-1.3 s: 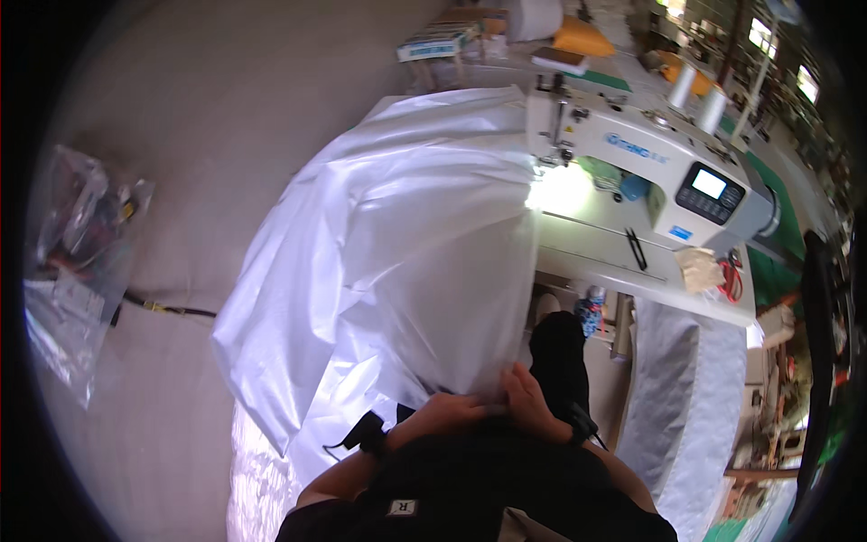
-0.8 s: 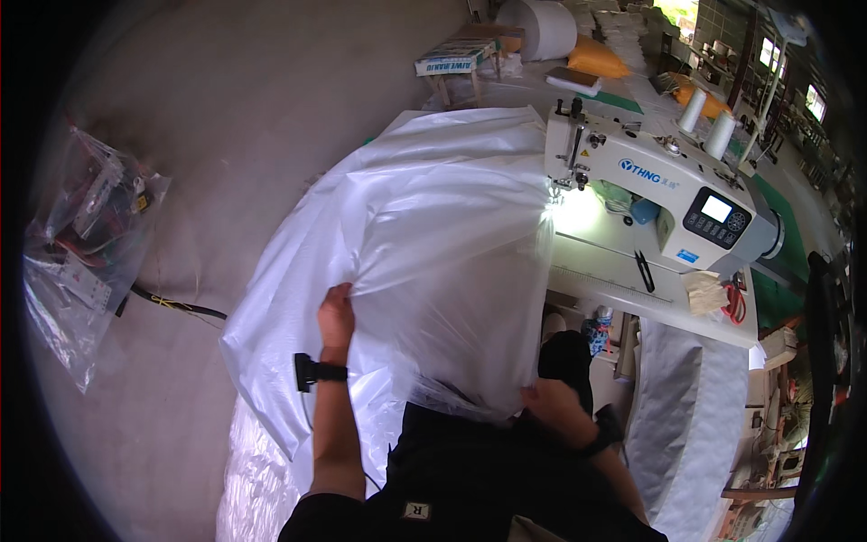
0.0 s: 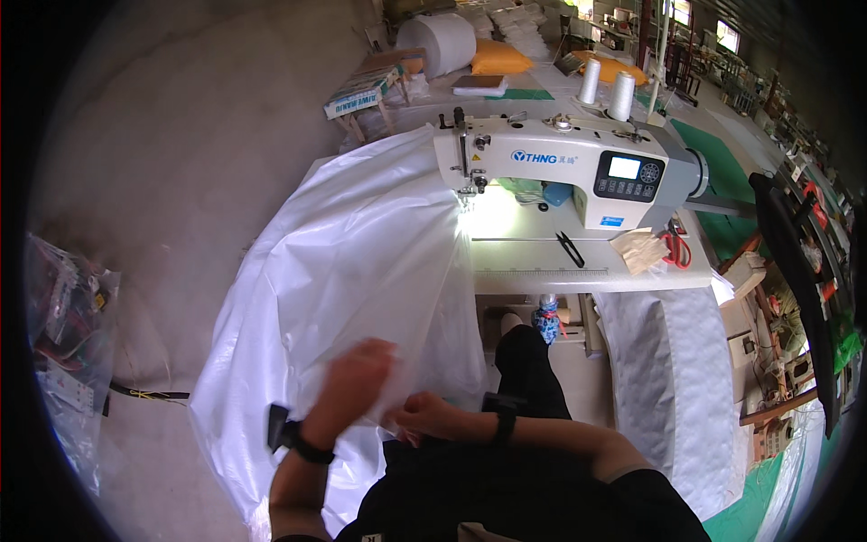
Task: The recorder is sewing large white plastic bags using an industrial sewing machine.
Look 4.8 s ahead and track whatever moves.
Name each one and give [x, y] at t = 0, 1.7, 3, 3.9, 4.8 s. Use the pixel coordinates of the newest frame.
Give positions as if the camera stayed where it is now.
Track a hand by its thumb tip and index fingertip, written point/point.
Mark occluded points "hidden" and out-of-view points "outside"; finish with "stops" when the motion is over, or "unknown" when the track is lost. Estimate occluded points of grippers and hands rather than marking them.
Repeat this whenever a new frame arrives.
large white plastic bag: [345, 298] [350, 335] [340, 299] [350, 281] [354, 265]
left hand: [379, 365]/[380, 353] [461, 386]/[453, 385] [426, 402]/[426, 403] [453, 342]/[447, 347] [396, 261]/[387, 241]
right hand: [390, 419]/[391, 430] [474, 382]/[483, 368] [446, 318]/[449, 316] [464, 284]/[474, 258] [466, 279]/[473, 253]

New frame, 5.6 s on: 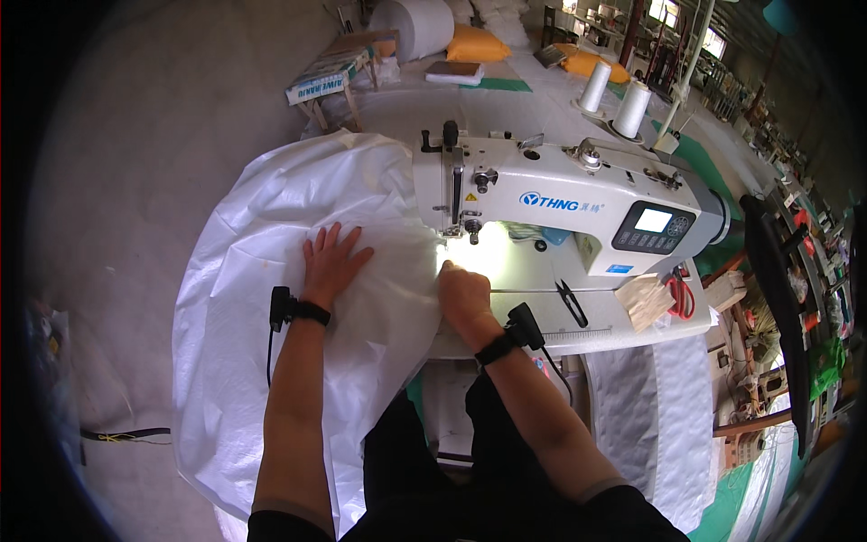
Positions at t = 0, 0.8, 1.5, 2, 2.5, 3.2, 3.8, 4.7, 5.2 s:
large white plastic bag: [305, 298] [297, 311] [291, 333] [272, 331] [255, 333] [223, 338] [204, 292] [280, 348] [276, 337]
left hand: [369, 255]/[355, 230] [359, 255]/[349, 235] [425, 428]/[427, 420] [348, 428]/[341, 416] [177, 423]/[168, 420] [317, 403]/[313, 388] [142, 303]/[130, 288] [282, 341]/[270, 311] [365, 368]/[355, 341]
right hand: [448, 279]/[449, 277] [449, 281]/[449, 278] [438, 285]/[449, 282] [438, 332]/[442, 321] [380, 381]/[372, 369] [288, 320]/[273, 315] [328, 395]/[331, 373] [422, 440]/[412, 442] [475, 283]/[483, 277]

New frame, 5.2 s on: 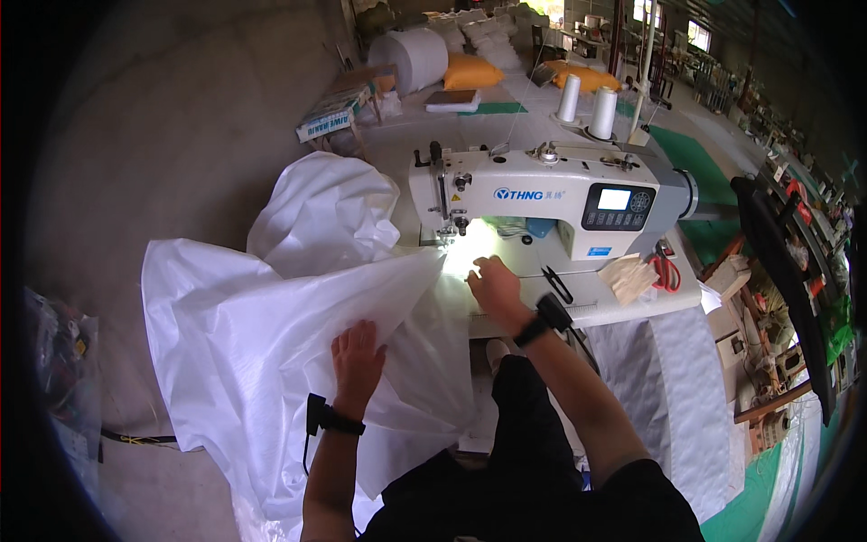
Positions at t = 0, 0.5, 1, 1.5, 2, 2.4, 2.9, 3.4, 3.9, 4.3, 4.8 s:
large white plastic bag: [305, 325] [315, 324] [308, 332] [316, 342] [324, 340] [324, 343] [322, 345] [324, 334] [322, 337] stops
left hand: [381, 351]/[372, 327] [318, 316]/[313, 331] [336, 328]/[332, 343] [403, 391]/[389, 371] [366, 386]/[367, 375] [376, 373]/[368, 366] [375, 378]/[379, 378] [373, 380]/[378, 373] [391, 358]/[387, 358] [411, 388]/[413, 385] [439, 413]/[443, 404]
right hand: [471, 274]/[479, 269] [455, 246]/[467, 248] [374, 362]/[365, 362] [462, 458]/[465, 466] [470, 403]/[479, 403] [444, 400]/[457, 399] [442, 383]/[445, 381] [463, 374]/[455, 380] [421, 361]/[420, 354] [394, 446]/[397, 443] [438, 375]/[429, 381]

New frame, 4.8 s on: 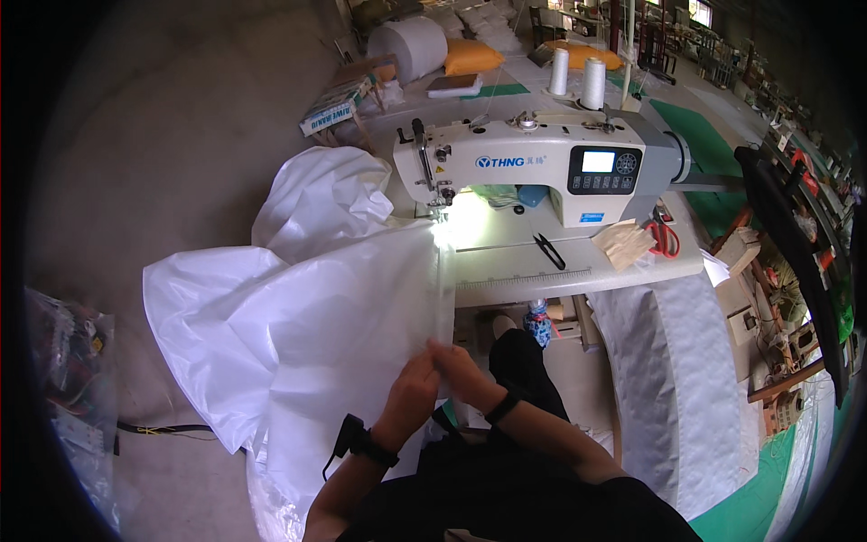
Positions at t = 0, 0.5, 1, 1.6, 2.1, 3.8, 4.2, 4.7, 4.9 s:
large white plastic bag: [314, 312] [304, 308] [314, 299] stops
left hand: [434, 381]/[437, 372] [359, 267]/[355, 260] [435, 235]/[435, 230] [441, 244]/[444, 239] [439, 240]/[442, 236] [439, 244]/[444, 239] stops
right hand: [434, 344]/[426, 352] [424, 361]/[419, 374] [464, 302]/[475, 310] [455, 226]/[462, 229] [459, 239]/[458, 234] [443, 240]/[443, 235] [447, 244]/[452, 244] [447, 235]/[452, 234] [441, 241]/[443, 240]

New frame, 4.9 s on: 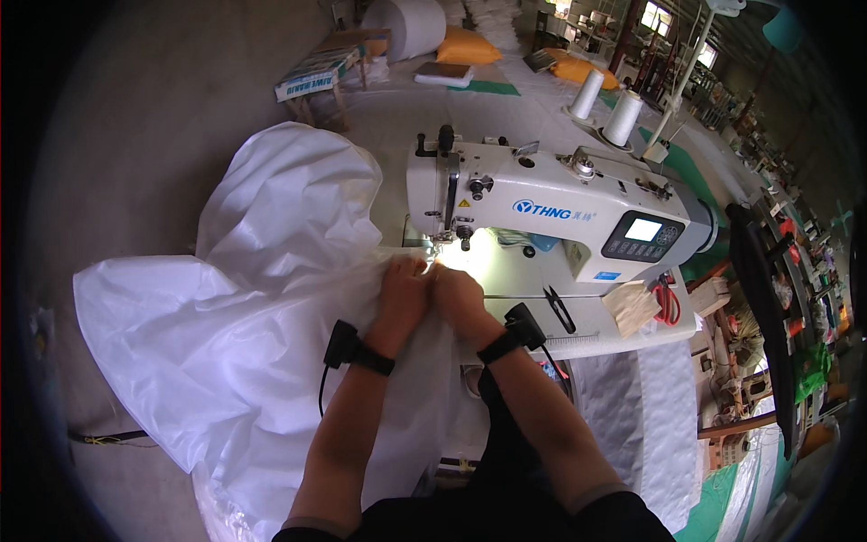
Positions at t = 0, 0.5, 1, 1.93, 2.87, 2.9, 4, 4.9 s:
large white plastic bag: [271, 322] [270, 325] [267, 330] [271, 326] [264, 323] [265, 322] [266, 384] [252, 399]
left hand: [427, 281]/[433, 272] [410, 287]/[420, 266] [428, 277]/[433, 267] [386, 294]/[379, 268] [293, 313]/[276, 292] [289, 308]/[273, 287] [359, 484]/[342, 466] [314, 491]/[314, 487]
right hand: [433, 275]/[434, 271] [430, 283]/[433, 279] [442, 347]/[445, 339] [431, 300]/[438, 281] [436, 427]/[429, 416] [427, 425]/[422, 414] [402, 486]/[395, 500] [323, 493]/[329, 499]

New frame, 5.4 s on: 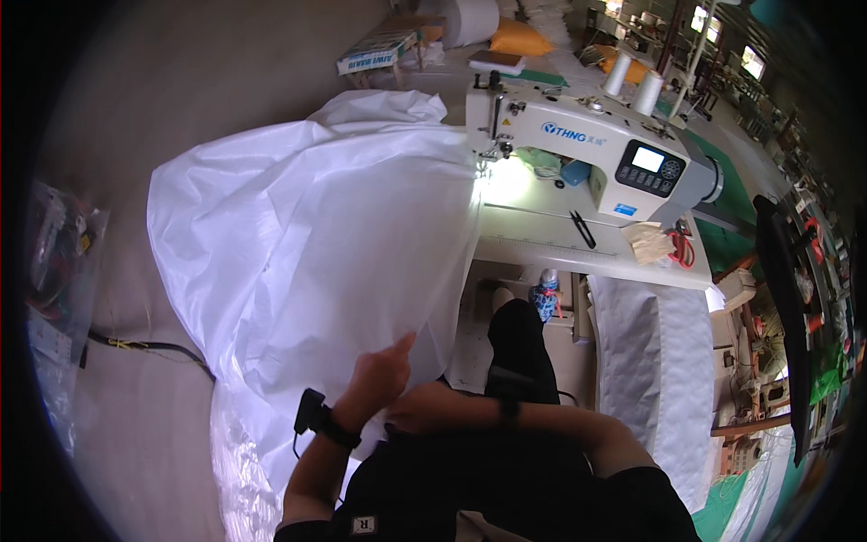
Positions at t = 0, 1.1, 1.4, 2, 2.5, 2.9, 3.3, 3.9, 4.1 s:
large white plastic bag: [322, 257] [320, 262] [318, 260] [320, 240] [332, 221] [333, 207] [331, 200] [347, 182] [348, 186]
left hand: [410, 359]/[409, 339] [428, 361]/[424, 359] [438, 362]/[431, 360] [447, 334]/[440, 334] [460, 283]/[453, 287] [462, 255]/[462, 254] [371, 223]/[364, 209] [369, 147]/[359, 137] [378, 150]/[371, 139]
right hand: [399, 428]/[392, 420] [420, 399]/[421, 400] [458, 327]/[469, 328] [474, 245]/[484, 225] [473, 249]/[482, 230] [477, 223]/[486, 207] [479, 208]/[483, 200] [449, 287]/[447, 288] [440, 308]/[431, 308]

